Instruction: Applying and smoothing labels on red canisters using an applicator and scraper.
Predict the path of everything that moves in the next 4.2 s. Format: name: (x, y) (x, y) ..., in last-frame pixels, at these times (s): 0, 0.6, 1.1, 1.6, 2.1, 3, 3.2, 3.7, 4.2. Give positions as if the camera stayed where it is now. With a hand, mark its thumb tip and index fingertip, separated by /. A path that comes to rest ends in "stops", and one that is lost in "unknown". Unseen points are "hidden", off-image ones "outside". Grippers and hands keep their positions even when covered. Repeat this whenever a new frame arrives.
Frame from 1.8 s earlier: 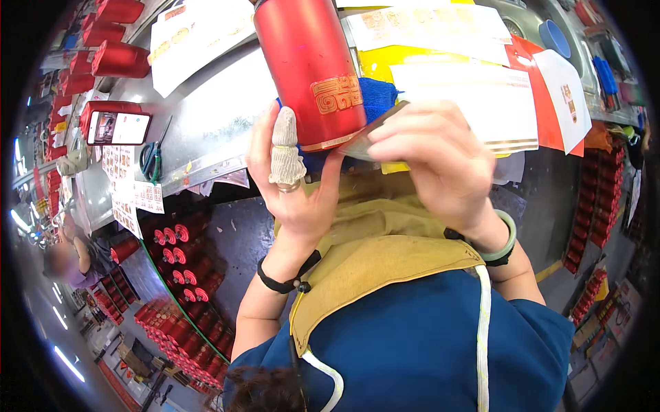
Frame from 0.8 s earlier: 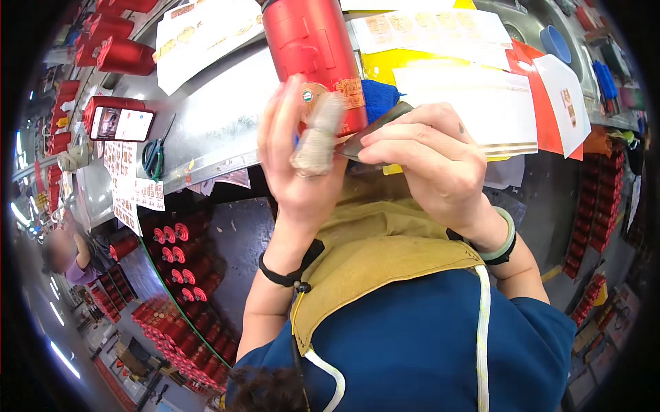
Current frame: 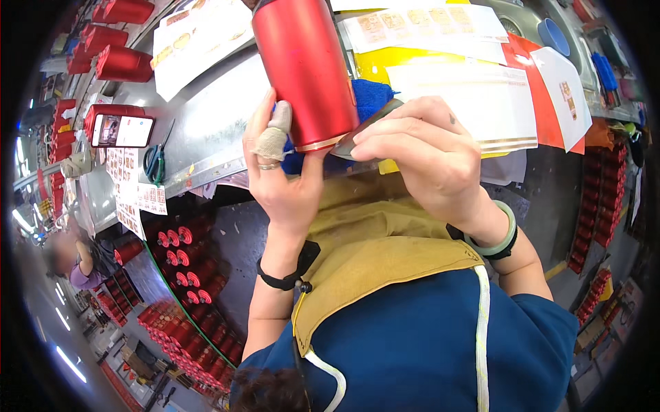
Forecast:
dark green scraper: (363, 132) (361, 133) (350, 164) (379, 122) (407, 83) (393, 118) stops
left hand: (318, 132)/(290, 95) (331, 132)/(324, 98) (324, 133)/(282, 95) (327, 133)/(276, 95) (300, 124)/(268, 81) (310, 147)/(273, 78) (314, 148)/(270, 81) (320, 143)/(273, 83) (310, 139)/(259, 81)
right hand: (387, 148)/(368, 146) (388, 146)/(369, 145) (385, 160)/(367, 158) (361, 172)/(325, 171) (415, 70)/(396, 46) (358, 147)/(356, 74) (360, 146)/(356, 76) (360, 147)/(356, 77) (376, 120)/(379, 75)

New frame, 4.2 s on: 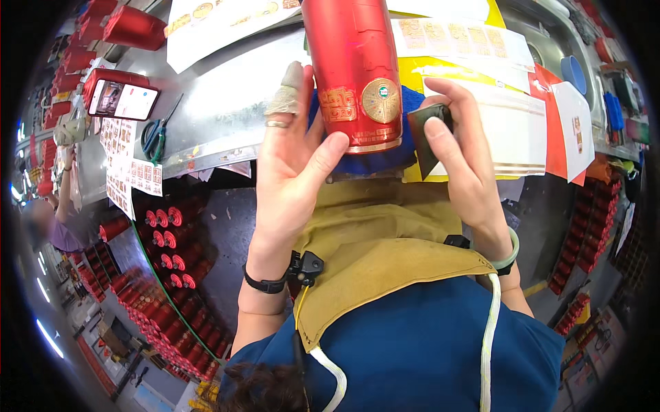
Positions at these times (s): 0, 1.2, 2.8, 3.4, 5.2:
dark green scraper: (428, 134) (399, 159) (423, 118) (426, 114) (461, 138)
left hand: (347, 140)/(296, 66) (348, 135)/(300, 69) (343, 121)/(327, 66) (353, 141)/(314, 65) (344, 138)/(350, 124)
right hand: (415, 131)/(422, 86) (401, 145)/(395, 124) (361, 139)/(395, 102) (385, 115)/(397, 100) (457, 90)/(432, 86)

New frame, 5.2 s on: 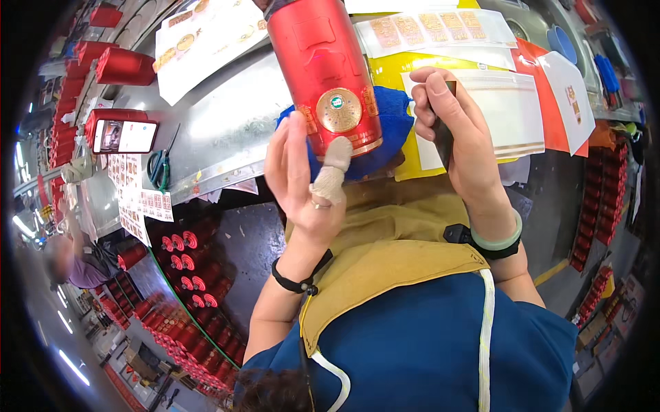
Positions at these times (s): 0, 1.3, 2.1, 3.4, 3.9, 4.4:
dark green scraper: (444, 129) (323, 119) hidden hidden hidden hidden
left hand: (331, 147)/(332, 133) (362, 142)/(296, 96) (356, 147)/(285, 98) (354, 149)/(306, 85) (292, 165)/(224, 135) (142, 236)/(143, 245)
right hand: (430, 81)/(408, 81) (367, 126)/(332, 123) (346, 173)/(325, 178) (569, 121)/(567, 99) (547, 68)/(543, 45) (543, 54)/(536, 32)

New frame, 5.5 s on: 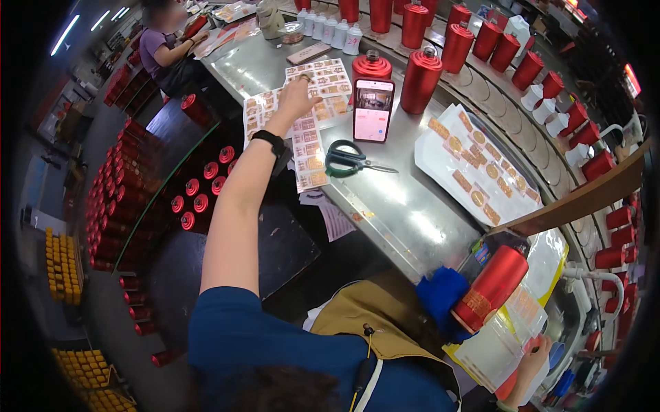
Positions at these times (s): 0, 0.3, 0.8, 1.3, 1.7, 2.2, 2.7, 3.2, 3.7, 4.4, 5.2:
gold character decal: hidden hidden hidden hidden hidden hidden hidden hidden (534, 348) (532, 335) (525, 298)
sheet of gold decals: (318, 80) (317, 78) (299, 39) (351, 107) (493, 224) (506, 235) (337, 93) (258, 99) (272, 107) (294, 118) (294, 118)
sheet of gold decals: hidden hidden hidden hidden hidden (531, 293) (595, 347) (564, 315) (557, 328) stops
left hand: (321, 99)/(309, 82) (327, 98)/(315, 85) (281, 49)/(283, 45) (275, 135)/(274, 117) (450, 251)/(439, 195) (485, 293)/(488, 224) (295, 135)/(297, 126) (249, 95)/(252, 92) (243, 95)/(244, 90) (433, 249)/(441, 215) (478, 322)/(496, 261)
right hand: (534, 343)/(539, 338) (528, 356)/(535, 348) (528, 357)/(535, 350) (538, 317)/(544, 304) (476, 296)/(514, 260) (469, 322)/(525, 287) (576, 357)/(589, 342) (555, 331)/(558, 322) (537, 353)/(539, 353) (541, 312)/(543, 311) (526, 283)/(523, 276)

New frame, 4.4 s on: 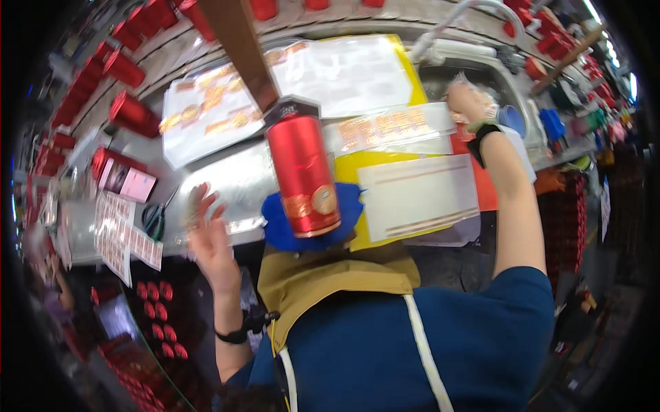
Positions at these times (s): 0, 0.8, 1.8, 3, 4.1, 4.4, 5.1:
dark green scraper: hidden hidden (332, 116) (332, 116) (333, 115) (355, 144) (346, 129)
gold character decal: (443, 137) (302, 165) stops
left hand: (219, 217)/(197, 189) (324, 216)/(282, 150) (313, 177)/(291, 146) (314, 177)/(291, 146) (313, 175)/(290, 145) (287, 147)/(278, 131) (289, 146)/(276, 127)
right hand: (448, 101)/(449, 99) (313, 137)/(298, 137) (301, 129)/(297, 113) (300, 132)/(296, 115) (301, 128)/(297, 112) (318, 123)/(318, 113) (308, 130)/(315, 119)

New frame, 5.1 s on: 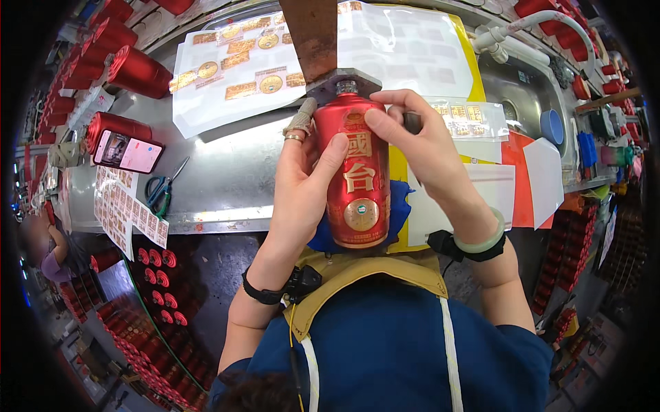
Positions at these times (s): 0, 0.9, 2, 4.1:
dark green scraper: (411, 123) (429, 136) (411, 133) (444, 121)
left hand: (342, 134)/(321, 102) (322, 135)/(328, 109) (322, 150)/(329, 118) (366, 196)/(356, 121)
right hand: (367, 116)/(372, 100) (401, 130)/(397, 108) (417, 126)/(414, 78) (450, 116)/(452, 94)

